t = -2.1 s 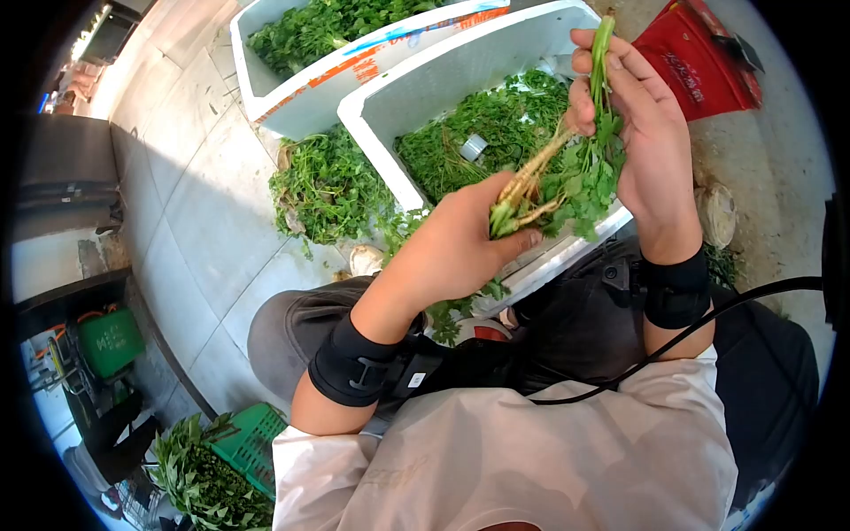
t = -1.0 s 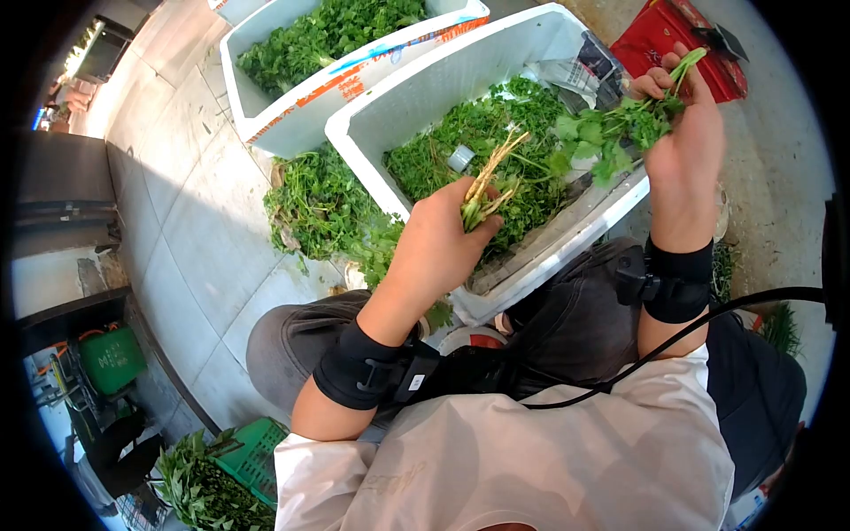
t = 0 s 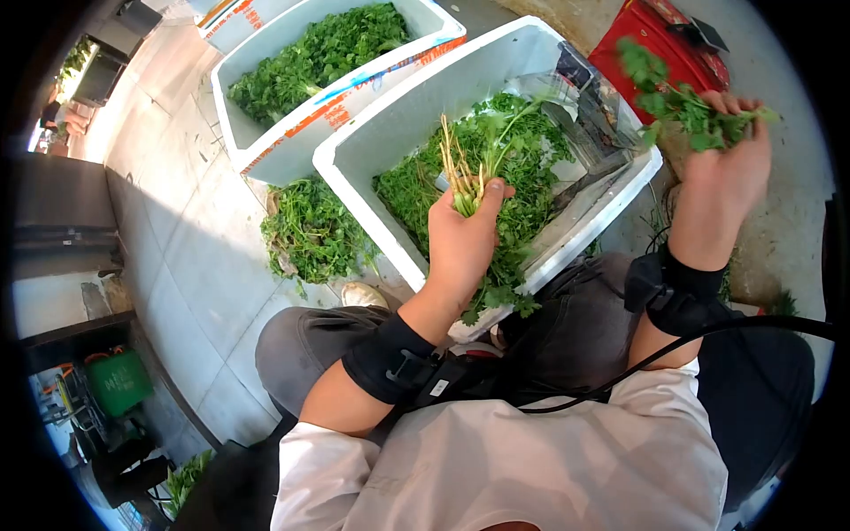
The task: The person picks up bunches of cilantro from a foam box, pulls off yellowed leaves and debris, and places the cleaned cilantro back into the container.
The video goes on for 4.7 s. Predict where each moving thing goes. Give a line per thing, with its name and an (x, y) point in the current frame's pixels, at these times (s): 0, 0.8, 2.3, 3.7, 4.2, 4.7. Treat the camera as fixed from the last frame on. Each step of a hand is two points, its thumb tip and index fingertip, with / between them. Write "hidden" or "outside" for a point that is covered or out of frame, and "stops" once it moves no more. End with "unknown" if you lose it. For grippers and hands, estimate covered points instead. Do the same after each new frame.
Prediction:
bunch of cilantro with roots: (475, 212) (444, 214) (438, 221) (433, 221) (443, 222) (427, 214)
rootless cilantro sprig: (691, 113) (507, 190) (528, 171) (514, 193) (544, 148) (516, 177)
left hand: (496, 175)/(500, 178) (475, 188)/(449, 151) (471, 181)/(466, 161) (461, 172)/(462, 172) (476, 178)/(477, 182) (451, 166)/(444, 153)
right hand: (737, 94)/(729, 85) (502, 198)/(468, 164) (486, 173)/(483, 163) (489, 178)/(476, 160) (521, 142)/(510, 120) (474, 183)/(474, 163)

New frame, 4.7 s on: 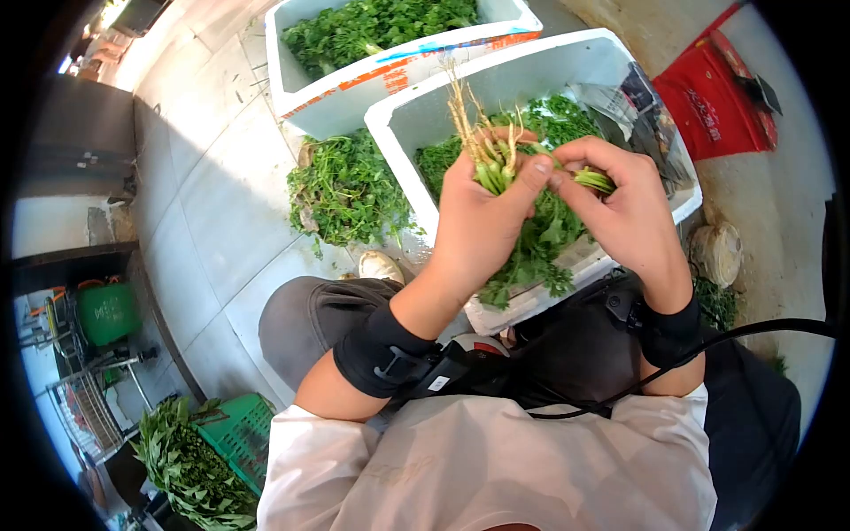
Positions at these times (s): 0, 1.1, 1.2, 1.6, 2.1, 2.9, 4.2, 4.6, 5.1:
bunch of cilantro with roots: (505, 196) (490, 187) (492, 189) (498, 191) (507, 196) (520, 200) (496, 200) stops
rootless cilantro sprig: (600, 183) (588, 191) (589, 194) (594, 186) (613, 208) (617, 187) (577, 195) (562, 196) (557, 183)
left hand: (544, 155)/(534, 139) (502, 131)/(509, 138) (501, 133)/(509, 139) (511, 137)/(518, 144) (532, 155)/(522, 149) (551, 155)/(553, 163) (532, 147)/(526, 133) (524, 144)/(530, 127) (520, 137)/(522, 124)
right hand: (559, 178)/(561, 158) (559, 183)/(541, 152) (557, 186)/(543, 150) (551, 180)/(552, 155) (581, 151)/(577, 154) (618, 130)/(575, 112) (581, 173)/(561, 146) (586, 194)/(565, 173) (575, 188)/(572, 175)

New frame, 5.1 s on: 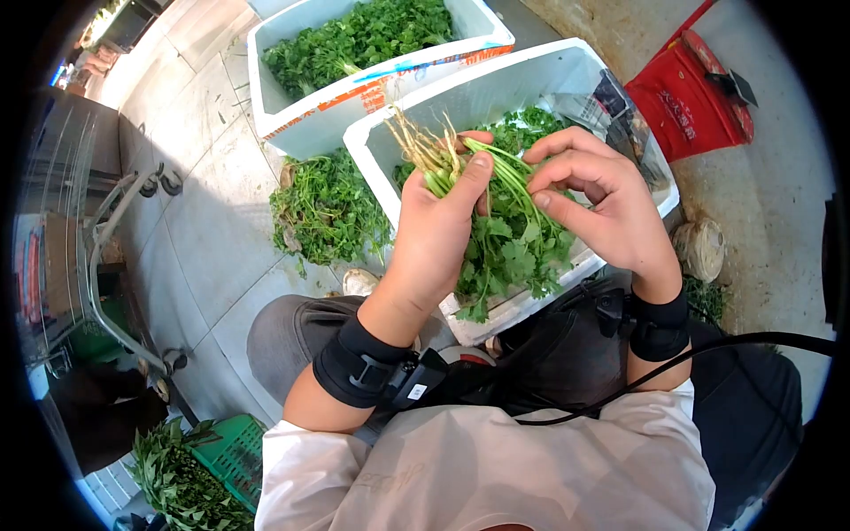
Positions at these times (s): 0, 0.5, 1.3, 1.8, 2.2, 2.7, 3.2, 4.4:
bunch of cilantro with roots: (465, 210) (465, 205) (466, 206) (467, 209) (459, 212) (393, 194) (320, 195) (458, 225)
rootless cilantro sprig: (523, 192) (532, 195) (530, 199) (530, 218) (565, 186) (610, 146) (564, 171) hidden
left hand: (486, 150)/(489, 137) (493, 157)/(488, 143) (493, 157)/(488, 151) (510, 172)/(504, 174) (512, 183)/(507, 187) (434, 145)/(435, 149) (337, 123)/(343, 124) (466, 162)/(480, 160)
right hand: (541, 196)/(538, 183) (544, 188)/(536, 185) (547, 169)/(532, 163) (527, 198)/(518, 166) (541, 186)/(524, 170) (588, 131)/(585, 115) (582, 126)/(563, 123) (479, 212)/(484, 187)

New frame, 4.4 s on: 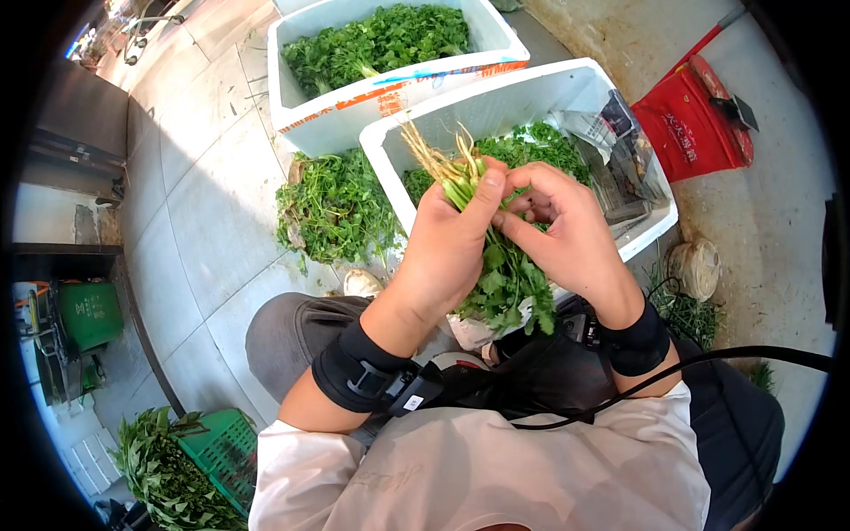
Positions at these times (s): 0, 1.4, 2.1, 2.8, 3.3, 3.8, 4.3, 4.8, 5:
bunch of cilantro with roots: (478, 223) (479, 224) (482, 231) (427, 202) (391, 200) (398, 197) (431, 194) (455, 213) (445, 209)
single cilantro stalk with root: hidden hidden hidden hidden hidden hidden (512, 176) (513, 201) (500, 185)
left hand: (491, 165)/(501, 165) (504, 202)/(502, 186) (516, 211)/(493, 187) (464, 168)/(448, 164) (428, 171)/(405, 154) (424, 180)/(409, 159) (463, 174)/(450, 155) (493, 164)/(485, 161) (472, 155)/(469, 155)
right hand: (496, 214)/(502, 191) (504, 205)/(506, 183) (507, 204)/(508, 193) (519, 141)/(504, 147) (475, 202)/(476, 196) (470, 222)/(467, 215) (496, 149)/(490, 150) (509, 181)/(508, 169) (507, 187)/(497, 165)

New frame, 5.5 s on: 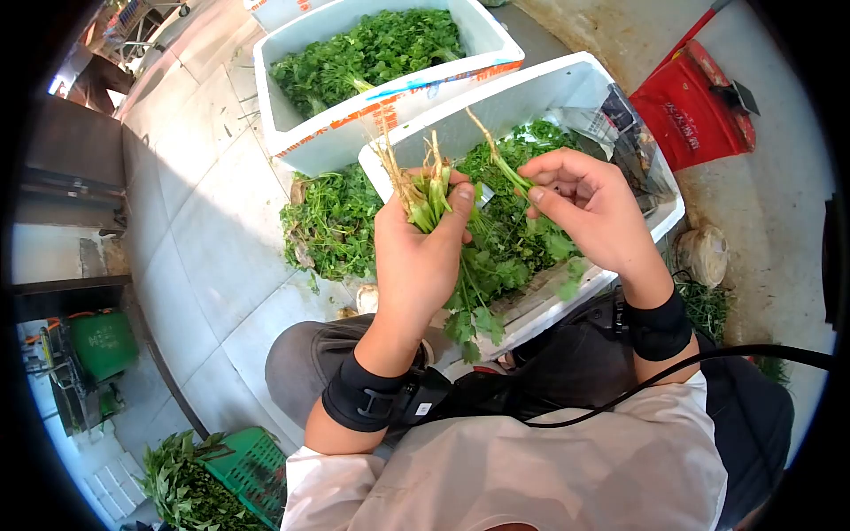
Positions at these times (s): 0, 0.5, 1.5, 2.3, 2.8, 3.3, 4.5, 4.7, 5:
bunch of cilantro with roots: (445, 239) (357, 224) (459, 253) (463, 256) (460, 255) (470, 257) (485, 261) (485, 263) (485, 268)
single cilantro stalk with root: (526, 189) (523, 193) (508, 231) (505, 248) (503, 245) (501, 242) (534, 253) (535, 261) (537, 267)
left hand: (472, 186)/(465, 181) (339, 173)/(311, 150) (486, 199)/(478, 196) (490, 205)/(481, 199) (491, 204)/(487, 207) (489, 201)/(497, 195) (507, 209)/(509, 207) (513, 215)/(515, 212) (519, 226)/(518, 218)
right hand: (531, 195)/(522, 176) (529, 191)/(515, 175) (518, 206)/(516, 201) (528, 226)/(508, 208) (527, 219)/(527, 213) (521, 229)/(527, 219) (529, 220)/(524, 204) stops

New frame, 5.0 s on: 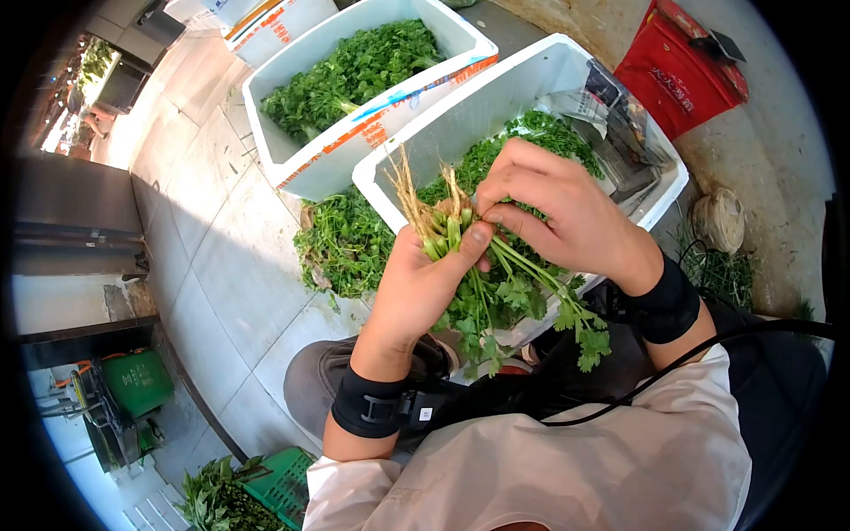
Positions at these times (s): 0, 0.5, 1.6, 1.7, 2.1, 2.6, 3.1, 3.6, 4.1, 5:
bunch of cilantro with roots: (460, 265) (489, 281) (444, 253) (445, 255) (454, 258) (455, 255) (456, 255) (488, 300) (486, 333) (433, 259)
single cilantro stalk with root: (513, 258) (533, 287) (498, 239) (500, 241) (506, 245) (502, 245) (505, 244) (537, 334) (528, 364) (470, 237)
left hand: (486, 219)/(488, 211) (524, 260)/(527, 257) (460, 207)/(462, 200) (464, 208)/(468, 203) (475, 212)/(479, 214) (469, 210)/(472, 208) (474, 212)/(476, 211) (528, 296)/(528, 281) (528, 342)/(528, 318) (436, 207)/(448, 190)
right hand: (492, 210)/(488, 199) (519, 147)/(517, 143) (497, 220)/(492, 207) (496, 218)/(491, 202) (490, 207)/(480, 191) (503, 210)/(472, 197) (500, 205)/(477, 187) (465, 145)/(453, 133) (424, 201)/(432, 201) (476, 230)/(463, 213)

